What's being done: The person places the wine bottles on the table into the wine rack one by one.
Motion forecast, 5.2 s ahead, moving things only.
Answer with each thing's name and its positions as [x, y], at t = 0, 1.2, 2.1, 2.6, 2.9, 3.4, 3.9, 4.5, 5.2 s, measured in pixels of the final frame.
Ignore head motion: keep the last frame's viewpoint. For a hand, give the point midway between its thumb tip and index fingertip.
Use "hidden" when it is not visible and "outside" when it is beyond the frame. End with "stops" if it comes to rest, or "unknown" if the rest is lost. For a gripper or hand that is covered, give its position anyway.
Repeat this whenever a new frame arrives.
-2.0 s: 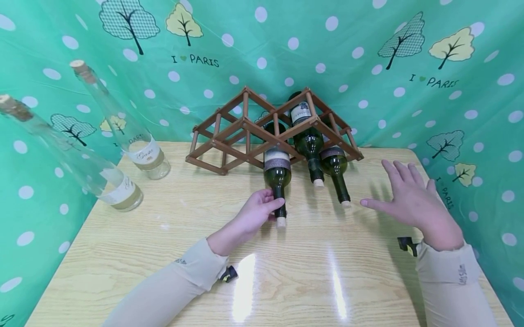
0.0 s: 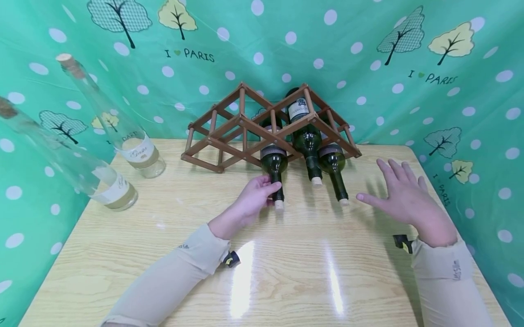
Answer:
left hand: [278, 184] [277, 180] [269, 178] [259, 174] [250, 171] [231, 165] [206, 159] [161, 148] [112, 153]

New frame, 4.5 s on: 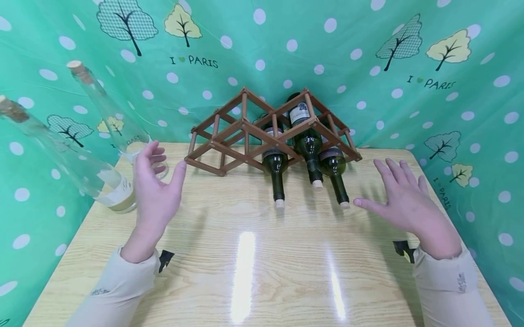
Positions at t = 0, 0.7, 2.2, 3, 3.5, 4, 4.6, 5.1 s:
clear corked glass bottle: [80, 167] [80, 167] [80, 167] [81, 167] [82, 167] [83, 167] [89, 160] [104, 147]
left hand: [166, 151] [119, 157] [70, 164] [83, 168] [85, 168] [87, 168] [97, 161] [114, 151]

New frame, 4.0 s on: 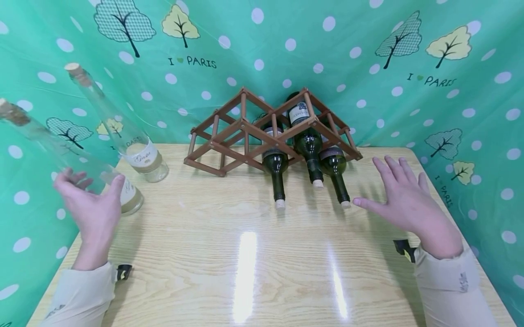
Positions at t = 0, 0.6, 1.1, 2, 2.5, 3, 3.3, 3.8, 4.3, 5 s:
clear corked glass bottle: [82, 169] [88, 163] [103, 149] [140, 134] [162, 134] [174, 138] [181, 141] [197, 144] [222, 153] [229, 155]
left hand: [87, 170] [97, 163] [113, 153] [152, 140] [179, 143] [197, 147] [206, 149] [221, 150] [242, 157] [246, 157]

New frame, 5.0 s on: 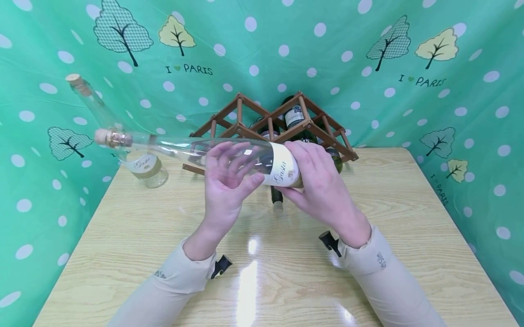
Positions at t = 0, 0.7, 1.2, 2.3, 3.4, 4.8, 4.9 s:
clear corked glass bottle: [225, 157] [237, 151] [248, 146] [257, 153] [247, 180] [227, 185] [225, 185]
left hand: [242, 160] [242, 159] [232, 168] [206, 173] [214, 187] [185, 200] [183, 201]
right hand: [278, 167] [292, 156] [302, 152] [310, 156] [298, 171] stops

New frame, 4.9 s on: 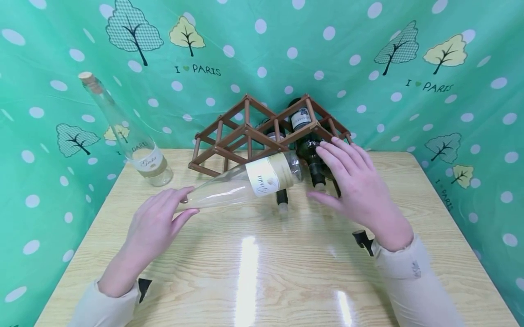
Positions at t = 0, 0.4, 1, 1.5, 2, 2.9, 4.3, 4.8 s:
clear corked glass bottle: [232, 185] [225, 187] [215, 188] [212, 187] [212, 188] [216, 185] [235, 191] [239, 187]
left hand: [191, 200] [183, 203] [176, 211] [174, 212] [176, 213] [180, 214] [213, 240] [222, 234]
right hand: [311, 173] [334, 173] [358, 172] [365, 173] [371, 173] stops

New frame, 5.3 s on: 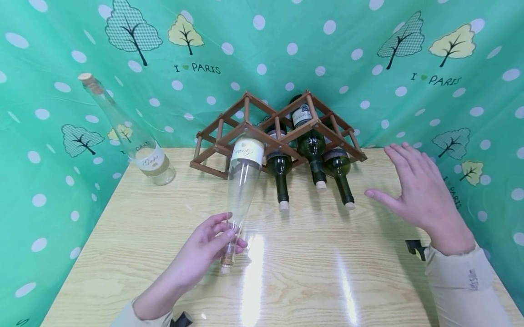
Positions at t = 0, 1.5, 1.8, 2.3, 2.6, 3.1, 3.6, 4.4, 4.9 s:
clear corked glass bottle: [242, 179] [249, 162] [249, 158] [249, 155] [247, 153] [247, 151] [247, 149] [247, 146] [247, 145]
left hand: [230, 224] [242, 201] [243, 195] [242, 190] [241, 187] [239, 184] [240, 181] [241, 176] [241, 174]

